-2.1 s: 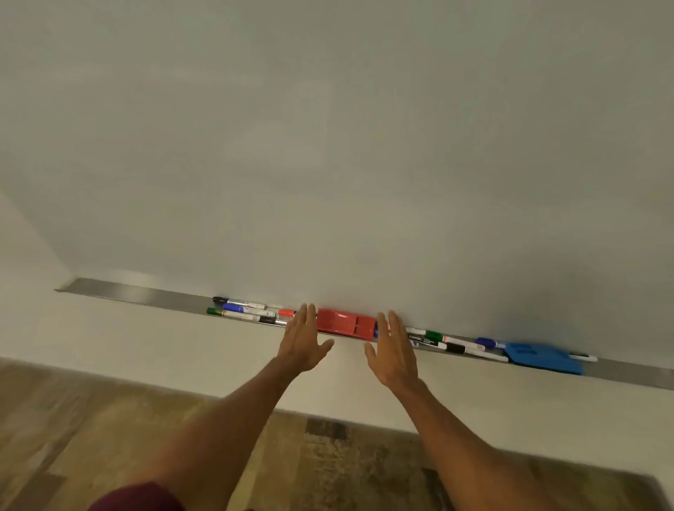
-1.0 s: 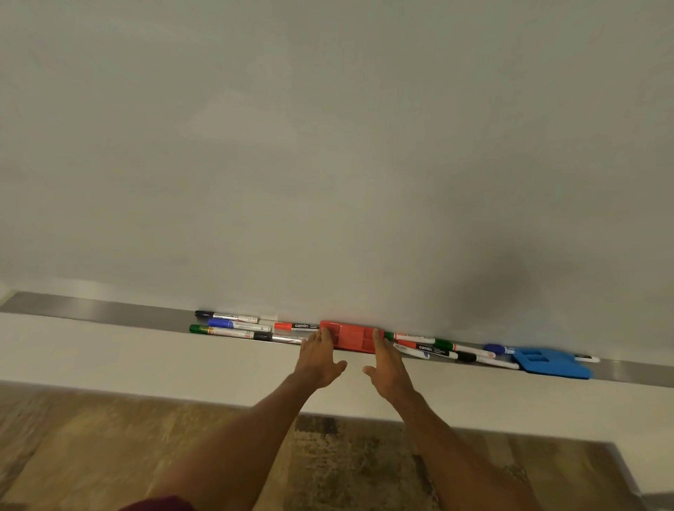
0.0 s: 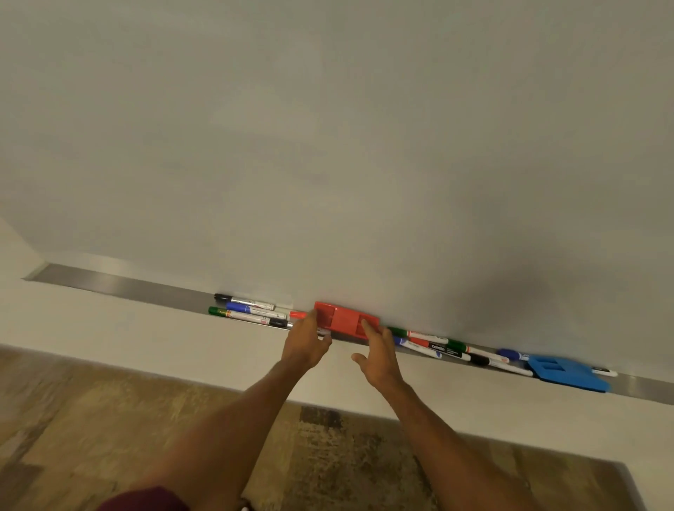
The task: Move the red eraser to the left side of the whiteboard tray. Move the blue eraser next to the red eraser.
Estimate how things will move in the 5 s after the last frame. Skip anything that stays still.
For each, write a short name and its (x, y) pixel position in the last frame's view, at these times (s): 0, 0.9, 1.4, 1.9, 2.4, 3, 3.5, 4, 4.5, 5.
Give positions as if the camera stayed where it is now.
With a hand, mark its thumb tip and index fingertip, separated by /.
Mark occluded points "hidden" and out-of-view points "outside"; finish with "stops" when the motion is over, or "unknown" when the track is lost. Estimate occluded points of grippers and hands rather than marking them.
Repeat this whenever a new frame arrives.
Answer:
red eraser: (347, 320) (197, 292) (152, 286) (131, 284) (127, 284) stops
left hand: (329, 334)/(317, 311) (152, 291)/(159, 284) (108, 282)/(115, 281) (92, 288)/(91, 285) (125, 296)/(121, 271) (194, 334)/(194, 295) (200, 336)/(194, 297) (219, 337)/(212, 299) (308, 350)/(297, 309) (417, 356)/(391, 318)
right hand: (348, 353)/(362, 319) (191, 322)/(206, 291) (138, 314)/(154, 286) (122, 311)/(135, 286) (144, 308)/(150, 289) (218, 333)/(222, 298) (258, 344)/(259, 309) (286, 346)/(287, 311) (339, 353)/(339, 321) (430, 362)/(432, 333)

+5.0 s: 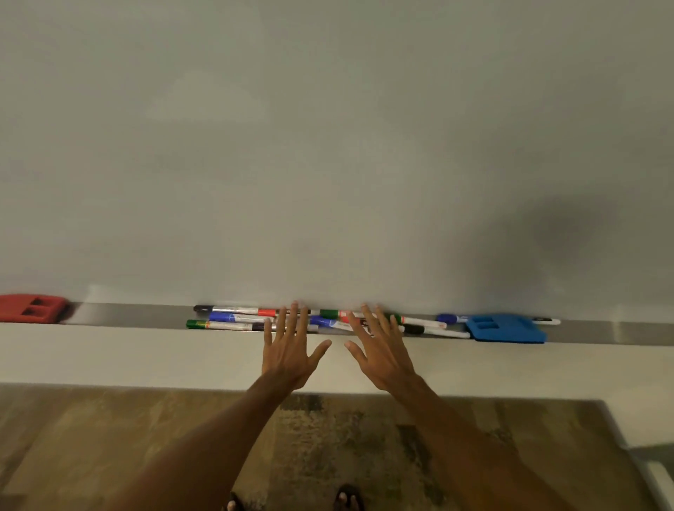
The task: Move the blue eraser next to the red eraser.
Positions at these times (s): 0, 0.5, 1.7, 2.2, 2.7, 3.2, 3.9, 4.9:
blue eraser: (505, 328) (505, 328) (490, 327) (460, 326) (366, 316) (253, 308) (145, 308) (115, 311)
left hand: (333, 338)/(307, 302) (444, 335)/(411, 301) (486, 352)/(467, 319) (436, 344)/(428, 315) (329, 334)/(328, 308) (205, 327)/(201, 300) (101, 323)/(95, 301) (62, 321)/(39, 301)
right hand: (351, 342)/(355, 311) (450, 340)/(450, 312) (509, 324)/(516, 320) (470, 322)/(494, 322) (366, 314)/(388, 314) (237, 312)/(266, 300) (112, 323)/(152, 298) (87, 325)/(135, 299)

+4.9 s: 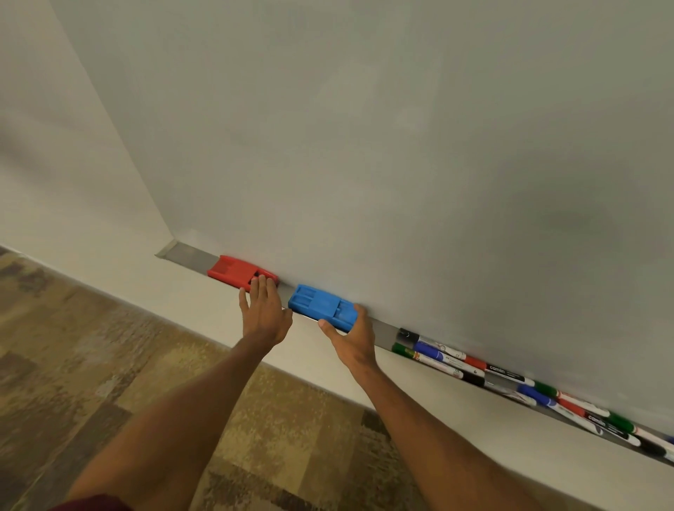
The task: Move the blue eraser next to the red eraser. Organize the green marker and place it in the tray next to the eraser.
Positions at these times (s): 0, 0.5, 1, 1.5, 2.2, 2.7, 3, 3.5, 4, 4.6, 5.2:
blue eraser: (324, 307) (309, 301) stops
green-capped white marker: (428, 360) (428, 360) (428, 360) (428, 360) (428, 360) (430, 362) (432, 357) (474, 374) (520, 400) (528, 404) (564, 412)
left hand: (285, 304)/(268, 277) (277, 305)/(265, 277) (281, 309)/(268, 277) (368, 342)/(358, 302) (405, 377)/(395, 333) (399, 365)/(394, 333) (410, 347)/(392, 336) (480, 371)/(476, 366) (528, 396)/(518, 388) (537, 398)/(524, 392) (568, 406)/(559, 400)
right hand: (321, 322)/(354, 305) (305, 319)/(338, 300) (314, 323)/(337, 301) (386, 345)/(389, 329) (440, 370)/(438, 352) (442, 364)/(439, 354) (448, 364)/(444, 355) (495, 383)/(489, 374) (590, 417)/(583, 400) (587, 421)/(583, 403) (671, 453)/(662, 439)

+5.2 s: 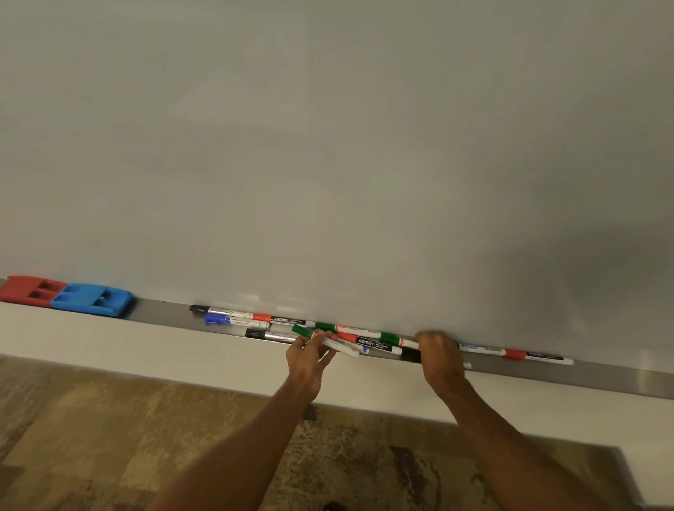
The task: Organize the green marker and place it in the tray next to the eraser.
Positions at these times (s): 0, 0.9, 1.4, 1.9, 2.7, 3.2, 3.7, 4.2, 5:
green-capped white marker: (326, 341) (358, 347) (336, 340) (320, 341) (330, 342) (331, 343) (330, 341) (328, 339) (285, 336)
green-capped white marker: (412, 343) (380, 333) (343, 331) (324, 332) (334, 334) (336, 335) (333, 335) (330, 333) (285, 327)
green-capped white marker: (348, 330) (348, 330) (348, 330) (348, 330) (348, 330) (377, 338) (375, 331) (331, 323) (287, 318)
left hand: (324, 335)/(323, 332) (360, 340)/(358, 333) (342, 335)/(341, 330) (320, 335)/(318, 330) (330, 337)/(329, 333) (331, 337)/(330, 333) (330, 338)/(328, 335) (329, 334)/(327, 326) (290, 324)/(284, 321)
right hand: (421, 353)/(419, 343) (391, 341)/(390, 334) (357, 335)/(353, 333) (377, 348)/(372, 331) (404, 351)/(400, 338) (404, 353)/(403, 339) (403, 339)/(402, 332) (365, 328)/(362, 325) (311, 328)/(312, 319)

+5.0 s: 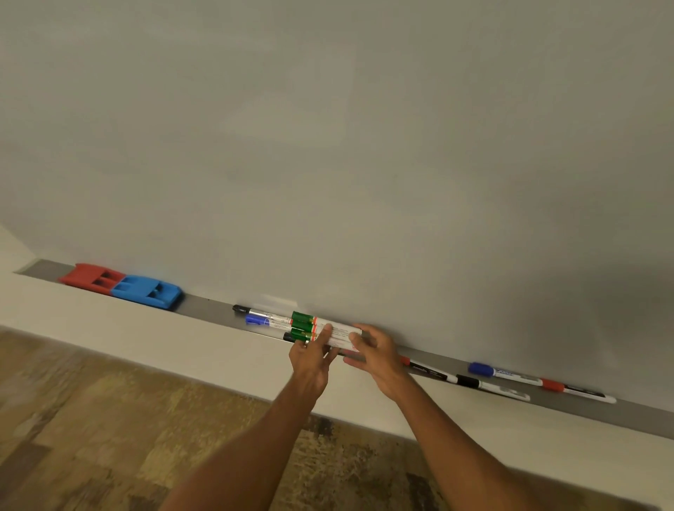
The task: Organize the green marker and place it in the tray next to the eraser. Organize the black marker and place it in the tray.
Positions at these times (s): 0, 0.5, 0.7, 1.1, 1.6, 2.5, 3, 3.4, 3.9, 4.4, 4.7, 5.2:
green-capped white marker: (324, 341) (267, 326) (240, 317) (213, 314) (210, 314) (203, 315) (201, 314) stops
green-capped white marker: (324, 333) (268, 319) (242, 311) (214, 308) (212, 309) (205, 309) (203, 309) stops
green-capped white marker: (326, 325) (250, 308) (219, 299) (190, 294) (193, 295) (197, 299) (202, 301) stops
black-capped marker: (313, 342) (313, 342) (313, 342) (313, 342) (313, 342) (313, 342) (313, 342) (313, 342) (313, 342) (315, 341) (300, 325) (265, 325)
left hand: (330, 331)/(323, 327) (265, 314)/(261, 312) (217, 297)/(210, 296) (158, 305)/(163, 282) (162, 313)/(168, 282) (180, 318)/(190, 289) (176, 317)/(189, 294) (195, 321)/(208, 297) (252, 335)/(259, 307) (278, 334)/(275, 311) (293, 317)/(288, 312) (258, 317)/(269, 317)
right hand: (350, 337)/(351, 328) (289, 321)/(291, 316) (261, 316)/(264, 312) (232, 312)/(235, 309) (230, 311)/(236, 310) (223, 315)/(233, 310) (218, 319)/(228, 308) (239, 314)/(244, 309) (297, 335)/(305, 326) (310, 339)/(312, 335) (301, 321)/(303, 322) (287, 318)/(287, 315)

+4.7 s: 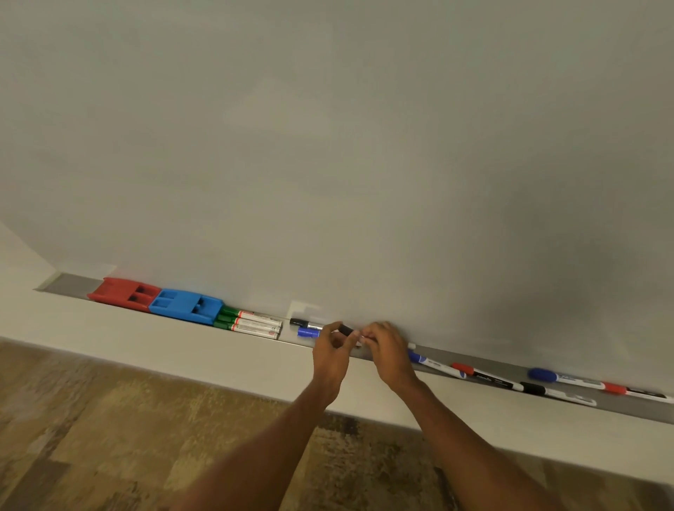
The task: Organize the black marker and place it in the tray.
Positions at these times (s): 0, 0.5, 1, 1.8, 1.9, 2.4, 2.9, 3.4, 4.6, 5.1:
black-capped marker: (362, 339) (326, 341) (279, 344) (280, 347) (281, 346) (293, 339) (321, 341) (370, 352) (469, 373) (486, 385)
black-capped marker: (318, 326) (318, 326) (318, 326) (319, 330) (320, 330) (309, 332) (330, 336) (376, 347) (471, 367) (488, 379)
black-capped marker: (559, 395) (559, 395) (559, 395) (559, 395) (559, 395) (559, 395) (559, 395) (559, 395) (558, 395) (509, 377)
left hand: (356, 332)/(348, 325) (318, 333)/(326, 331) (267, 335)/(274, 331) (274, 335)/(279, 333) (276, 336)/(280, 334) (296, 333)/(299, 329) (324, 334)/(325, 332) (373, 343)/(370, 340) (464, 364)/(461, 359) (481, 370)/(486, 369)
right hand: (362, 334)/(363, 335) (348, 332)/(345, 329) (328, 341)/(323, 331) (330, 346)/(328, 331) (329, 346)/(327, 331) (319, 343)/(322, 333) (345, 347)/(343, 340) (426, 361)/(421, 353) (545, 387)/(541, 384) (507, 366)/(501, 366)

